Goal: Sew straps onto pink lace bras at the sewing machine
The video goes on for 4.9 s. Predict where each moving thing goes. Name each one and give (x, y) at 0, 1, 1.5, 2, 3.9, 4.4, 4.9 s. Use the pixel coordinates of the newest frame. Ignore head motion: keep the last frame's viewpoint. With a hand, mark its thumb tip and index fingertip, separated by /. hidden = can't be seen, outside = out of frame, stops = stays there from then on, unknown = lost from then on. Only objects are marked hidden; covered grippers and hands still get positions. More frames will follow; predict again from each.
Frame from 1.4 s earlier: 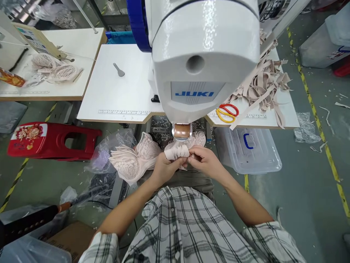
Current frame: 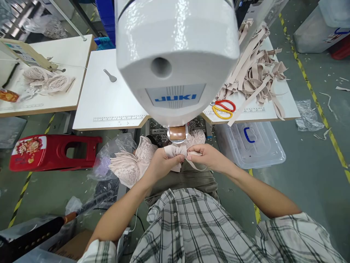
pink lace bra: (183, 148) (174, 156) (165, 138) (167, 138) (159, 143) (162, 144) (171, 138)
left hand: (187, 155)/(184, 160) (144, 165)/(152, 134) (173, 150)/(178, 139) (175, 148)/(180, 135) (178, 146)/(175, 142) (177, 147)/(174, 137) (178, 147)/(166, 128)
right hand: (186, 156)/(187, 160) (184, 148)/(183, 148) (184, 134)/(192, 135) (184, 130)/(181, 133) unknown

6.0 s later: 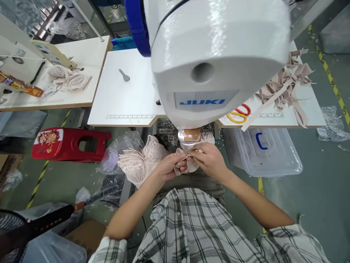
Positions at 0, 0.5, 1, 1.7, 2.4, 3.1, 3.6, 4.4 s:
pink lace bra: (191, 157) (189, 152) (197, 146) (182, 149) (181, 152) (179, 150) (182, 150) (192, 164)
red and yellow scissors: (238, 113) (238, 113) (236, 117) (227, 156) (208, 170) (195, 166) (227, 123) (240, 114)
left hand: (189, 152)/(187, 161) (187, 151)/(188, 160) (185, 146)/(182, 157) (179, 148)/(178, 160) (177, 151)/(178, 157) (176, 148)/(174, 158) (178, 148)/(176, 158) (185, 179)/(189, 151)
right hand: (193, 154)/(187, 152) (189, 153)/(186, 153) (235, 111)/(234, 106) (230, 158)/(230, 151) (211, 174)/(208, 165) (197, 168)/(194, 160) (223, 131)/(227, 125) (200, 152)/(195, 157)

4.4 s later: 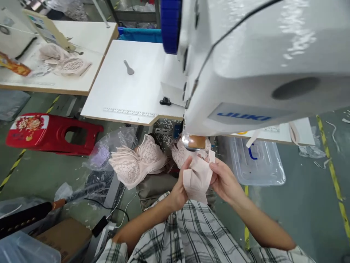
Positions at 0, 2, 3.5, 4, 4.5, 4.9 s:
pink lace bra: (196, 172) (177, 149) (189, 154) (214, 174) (202, 153) (198, 148)
left hand: (188, 187)/(191, 157) (193, 159)/(194, 141) (209, 186)/(208, 162) (183, 164)/(185, 156) (190, 161)/(192, 153) (130, 169)/(126, 176)
right hand: (207, 161)/(199, 164) (205, 121)/(203, 119) (212, 153)/(208, 152) (257, 179)/(243, 173) (211, 152)/(220, 142) (182, 181)/(172, 171)

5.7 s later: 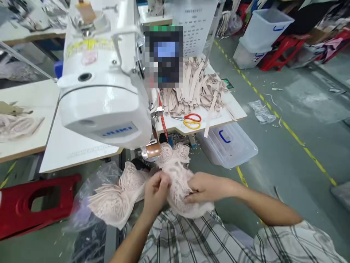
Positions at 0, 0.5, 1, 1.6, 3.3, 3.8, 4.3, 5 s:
pink lace bra: (183, 190) (196, 176) (182, 185) (171, 180) (149, 178) (149, 176) (153, 171) (156, 167)
pink fabric strap: (208, 123) (208, 116) (206, 131) (174, 164) hidden hidden hidden hidden
left hand: (170, 176)/(170, 186) (193, 166)/(191, 173) (183, 164)/(189, 165) (179, 167)/(176, 179) (146, 154)/(155, 161) (147, 153)/(155, 158) (144, 158)/(151, 154) (146, 161)/(150, 158)
right hand: (182, 200)/(189, 199) (200, 134)/(207, 130) (199, 133)/(204, 132) (177, 157)/(172, 166) unknown

